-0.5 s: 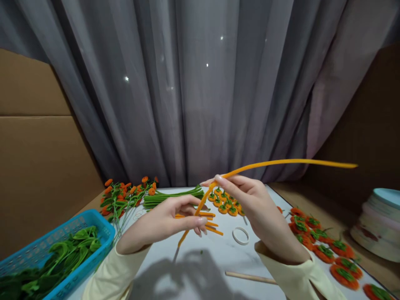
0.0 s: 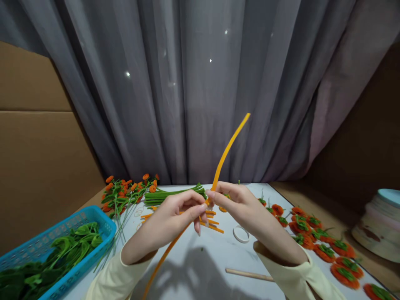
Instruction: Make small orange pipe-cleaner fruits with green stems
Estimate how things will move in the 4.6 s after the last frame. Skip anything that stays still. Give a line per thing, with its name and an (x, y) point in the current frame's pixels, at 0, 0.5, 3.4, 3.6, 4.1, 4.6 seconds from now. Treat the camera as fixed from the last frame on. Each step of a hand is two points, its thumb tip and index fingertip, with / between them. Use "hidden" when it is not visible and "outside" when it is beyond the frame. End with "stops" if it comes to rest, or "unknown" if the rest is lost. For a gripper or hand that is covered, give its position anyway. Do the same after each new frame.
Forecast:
long orange pipe cleaner: (208, 202) (206, 200) (172, 171) (163, 169) (147, 160) (139, 237)
wooden stick: (253, 275) (253, 275) (214, 258) (192, 278) (200, 277) (293, 272)
left hand: (210, 205)/(208, 213) (205, 204)/(204, 211) (174, 167)/(180, 168) (163, 164)/(170, 165) (157, 166)/(156, 157) (216, 272)/(197, 268)
right hand: (206, 190)/(214, 207) (209, 192)/(214, 207) (222, 265)/(207, 266) (194, 268)/(185, 272) (194, 281)/(208, 297) (209, 270)/(223, 285)

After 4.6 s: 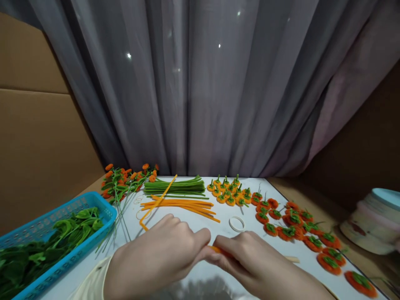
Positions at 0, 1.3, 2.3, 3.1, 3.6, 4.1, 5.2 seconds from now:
long orange pipe cleaner: (141, 223) (148, 186) (145, 191) (166, 169) (228, 196) (228, 194) (230, 193)
wooden stick: (289, 259) (249, 272) (242, 262) (245, 267) (249, 274) stops
left hand: (216, 257)/(197, 252) (205, 252)/(198, 286) (203, 254)/(198, 280) (204, 255)/(200, 272) (206, 256)/(197, 272) (201, 247)/(197, 267) (205, 261)/(200, 267)
right hand: (208, 255)/(220, 268) (201, 276)/(199, 274) (206, 275)/(202, 274) (210, 275)/(203, 269) (211, 284)/(202, 270) (212, 285)/(202, 271) (212, 275)/(206, 270)

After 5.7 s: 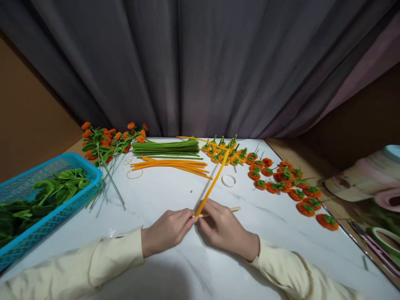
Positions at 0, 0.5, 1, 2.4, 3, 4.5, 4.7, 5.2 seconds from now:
long orange pipe cleaner: (227, 152) (227, 153) (226, 155) (229, 151) (225, 147) (226, 146) (228, 146) (225, 142)
wooden stick: (225, 212) (209, 218) (209, 216) (238, 210) (239, 208) (235, 209) (234, 207) (223, 193)
left hand: (195, 219)/(193, 225) (194, 223)/(194, 224) (194, 224)/(195, 225) (194, 221)/(197, 220) (194, 222)/(193, 226) (202, 218)/(199, 231) (201, 215)/(199, 228) (196, 204)/(199, 216)
right hand: (202, 218)/(198, 219) (199, 225)/(193, 223) (197, 223)/(194, 224) (198, 216)/(202, 221) (203, 217)/(201, 222) (199, 224)/(205, 230) (200, 221)/(203, 225) (218, 231)/(205, 219)

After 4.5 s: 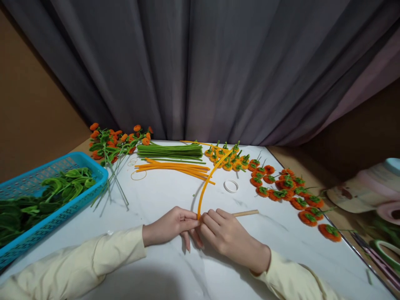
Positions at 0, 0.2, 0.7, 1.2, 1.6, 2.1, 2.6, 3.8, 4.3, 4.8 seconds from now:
long orange pipe cleaner: (230, 152) (232, 152) (229, 149) (162, 126) (110, 52) (183, 188) (249, 238) (189, 206) (275, 210) (222, 192)
wooden stick: (238, 214) (236, 212) (226, 198) (214, 145) hidden (242, 194) (245, 227) (249, 212) (243, 275) (247, 240)
left hand: (205, 222)/(201, 235) (204, 218)/(201, 231) (200, 207)/(201, 220) (148, 177)/(164, 189) unknown
right hand: (202, 227)/(207, 234) (203, 225)/(205, 229) (221, 235)/(208, 222) (179, 131)/(169, 117) (170, 71)/(159, 76) (191, 204)/(176, 171) (194, 216)/(173, 209) (194, 209)/(190, 213) (207, 217)/(196, 226) (210, 200)/(208, 197)

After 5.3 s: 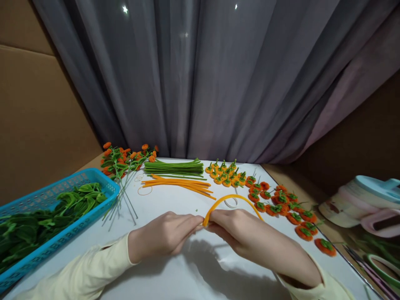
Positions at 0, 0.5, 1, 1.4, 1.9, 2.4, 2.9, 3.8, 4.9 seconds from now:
long orange pipe cleaner: (251, 204) (248, 209) (257, 207) (240, 209) (248, 218) (196, 214) (199, 215) (256, 212) (255, 212)
wooden stick: (211, 225) (206, 223) (231, 223) (255, 224) (237, 228) (235, 236) (238, 232) (204, 222) (259, 228)
left hand: (195, 229)/(205, 229) (194, 224)/(199, 227) (197, 220)/(196, 231) (196, 209)/(190, 227) (196, 211)/(189, 227) (194, 216)/(191, 230) (195, 222)/(196, 230) (195, 218)/(200, 225) (194, 216)/(196, 229)
right hand: (212, 228)/(213, 234) (220, 226)/(213, 233) (218, 225)/(211, 233) (207, 220)/(200, 218) (240, 184)/(230, 181) (202, 209)/(197, 215) (201, 212)/(198, 214) (200, 225)/(208, 230) (209, 220)/(204, 227)

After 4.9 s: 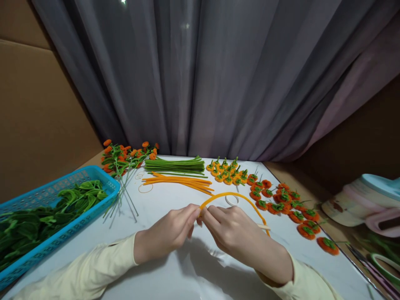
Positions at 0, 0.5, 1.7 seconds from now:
long orange pipe cleaner: (258, 211) (269, 232) (193, 215)
wooden stick: (262, 227) (237, 227) (231, 222)
left hand: (196, 215)/(197, 228) (195, 209)/(196, 224) (189, 219)/(194, 219)
right hand: (210, 219)/(205, 225) (232, 199)/(228, 202) (195, 214)/(194, 223)

